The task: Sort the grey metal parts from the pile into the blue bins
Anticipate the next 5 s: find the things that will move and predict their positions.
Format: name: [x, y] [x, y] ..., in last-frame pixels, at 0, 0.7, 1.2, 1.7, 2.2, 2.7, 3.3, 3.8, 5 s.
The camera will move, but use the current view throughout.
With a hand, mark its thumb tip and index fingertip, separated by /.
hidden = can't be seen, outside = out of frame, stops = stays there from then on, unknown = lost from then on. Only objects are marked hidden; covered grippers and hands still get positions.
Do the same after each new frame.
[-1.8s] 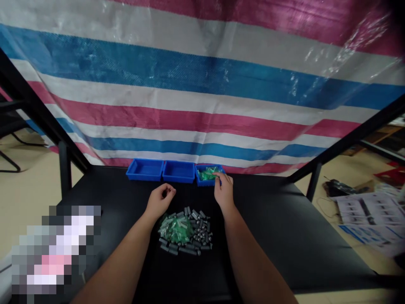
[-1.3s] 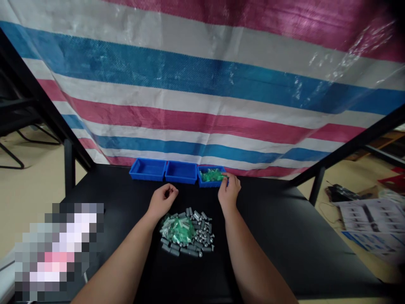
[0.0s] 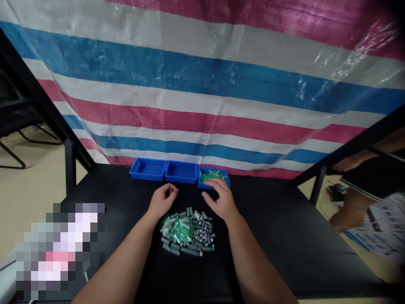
green plastic bag of parts: [183, 229] [180, 221] [213, 176] [208, 175] [204, 175] [202, 177] [210, 179] hidden hidden
green plastic bag of parts: hidden hidden [181, 218] [181, 218] [181, 218] [181, 218] [180, 216] [212, 178] hidden
green plastic bag of parts: [168, 228] [168, 228] [168, 228] [168, 228] [168, 228] [168, 228] [168, 228] [168, 228] [215, 179]
right hand: [204, 194]/[203, 186] [189, 225]/[181, 218] [219, 180]/[221, 177] [215, 170]/[213, 167] [207, 174]/[206, 169] [202, 171]/[203, 175] [184, 213]/[177, 208] [224, 180]/[220, 178] [224, 180]/[223, 175]

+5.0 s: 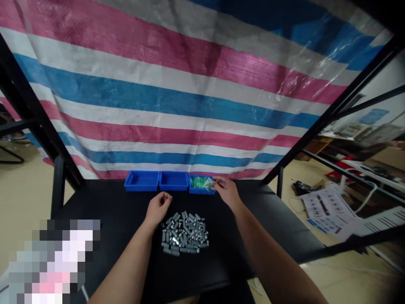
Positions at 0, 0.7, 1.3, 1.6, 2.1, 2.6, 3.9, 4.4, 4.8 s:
green plastic bag of parts: [204, 183] [200, 183] [205, 182] [212, 180] stops
blue plastic bin: [142, 182] [142, 182] [144, 180] [154, 181] [157, 181] stops
blue plastic bin: [174, 182] [174, 182] [174, 182] [185, 183] [188, 182] stops
blue plastic bin: [202, 185] [202, 185] [205, 184] [213, 183] stops
pile of grey metal parts: [185, 233] [185, 233] [185, 233] [185, 233] [185, 233] [185, 233] [182, 236] [182, 216] [181, 210]
left hand: [172, 197]/[171, 200] [169, 196]/[168, 199] [169, 189]/[168, 186] [179, 189]/[177, 187] [182, 187]/[179, 186] [169, 201]/[165, 195] [178, 263]/[164, 219] [182, 229]/[177, 204] [181, 222]/[179, 200]
right hand: [212, 183]/[211, 179] [208, 187]/[206, 187] [210, 190]/[212, 186] [218, 189]/[219, 183] [223, 189]/[223, 184] [225, 190]/[227, 184] [189, 260]/[198, 216] [183, 227]/[187, 203] [182, 221]/[185, 198]

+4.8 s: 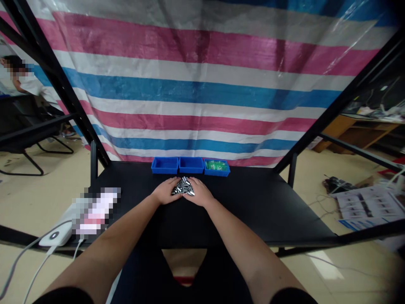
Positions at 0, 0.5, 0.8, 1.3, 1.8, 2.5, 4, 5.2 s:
left hand: [182, 195]/[181, 179] [180, 195]/[181, 180] [178, 192]/[180, 182] [170, 172]/[171, 171] [171, 172]/[172, 173] [171, 172]/[172, 173] [174, 176]/[174, 176] [163, 170]/[163, 170]
right hand: [184, 195]/[187, 178] [187, 195]/[187, 189] [184, 196]/[182, 190] [183, 193]/[182, 195] [184, 196]/[182, 196] [185, 194]/[184, 192] [202, 184]/[201, 184] [194, 179]/[191, 176]

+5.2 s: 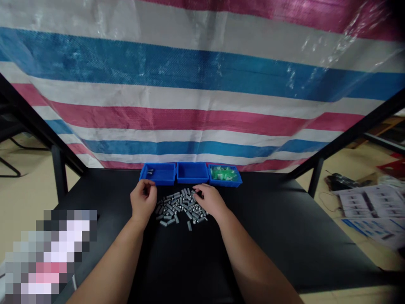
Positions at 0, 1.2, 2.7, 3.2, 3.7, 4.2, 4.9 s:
left hand: [154, 186]/[154, 186] [148, 189]/[143, 185] [157, 182]/[158, 178] [154, 184]/[155, 178] [157, 181]/[159, 177] [155, 184]/[155, 178] [158, 185]/[161, 183]
right hand: [196, 195]/[192, 190] [204, 197]/[198, 192] [208, 199]/[205, 198] [206, 184]/[208, 174] [209, 216]/[210, 215] [202, 204]/[201, 202] [202, 199]/[197, 196]

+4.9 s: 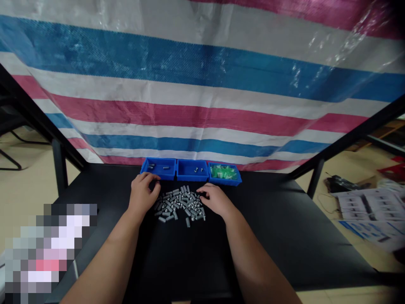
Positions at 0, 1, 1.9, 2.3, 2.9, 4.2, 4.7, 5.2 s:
left hand: [157, 182]/[160, 180] [157, 182]/[160, 181] [158, 201]/[162, 198] [157, 203]/[161, 200] [157, 200]/[161, 201] [159, 203]/[163, 201] [177, 179]/[177, 174] [152, 207]/[159, 200]
right hand: [201, 196]/[196, 193] [200, 204]/[196, 201] [199, 194]/[199, 193] [196, 190]/[194, 190] [200, 192]/[198, 190] [204, 194]/[200, 192] [205, 202]/[200, 202] [204, 182]/[201, 176]

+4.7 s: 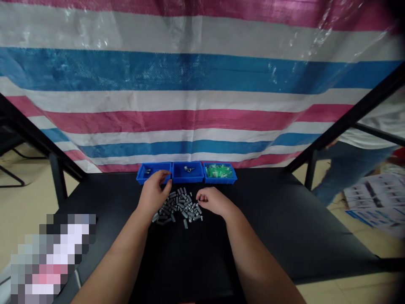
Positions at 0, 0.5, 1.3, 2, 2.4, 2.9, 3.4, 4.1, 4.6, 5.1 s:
left hand: [171, 182]/[171, 176] [150, 211]/[157, 204] [168, 181]/[171, 174] [144, 232]/[146, 230] [148, 180]/[146, 174] [155, 215]/[156, 213] [155, 218]/[156, 215] [155, 218]/[158, 217] [153, 221]/[155, 220] [153, 221]/[156, 220]
right hand: [201, 203]/[197, 202] [198, 182]/[196, 176] [195, 199]/[190, 196] [194, 189]/[193, 187] [194, 194]/[192, 192] [197, 207]/[196, 207] [194, 198]/[194, 189] [196, 210]/[193, 208] [194, 206]/[194, 202] [195, 203]/[194, 199]

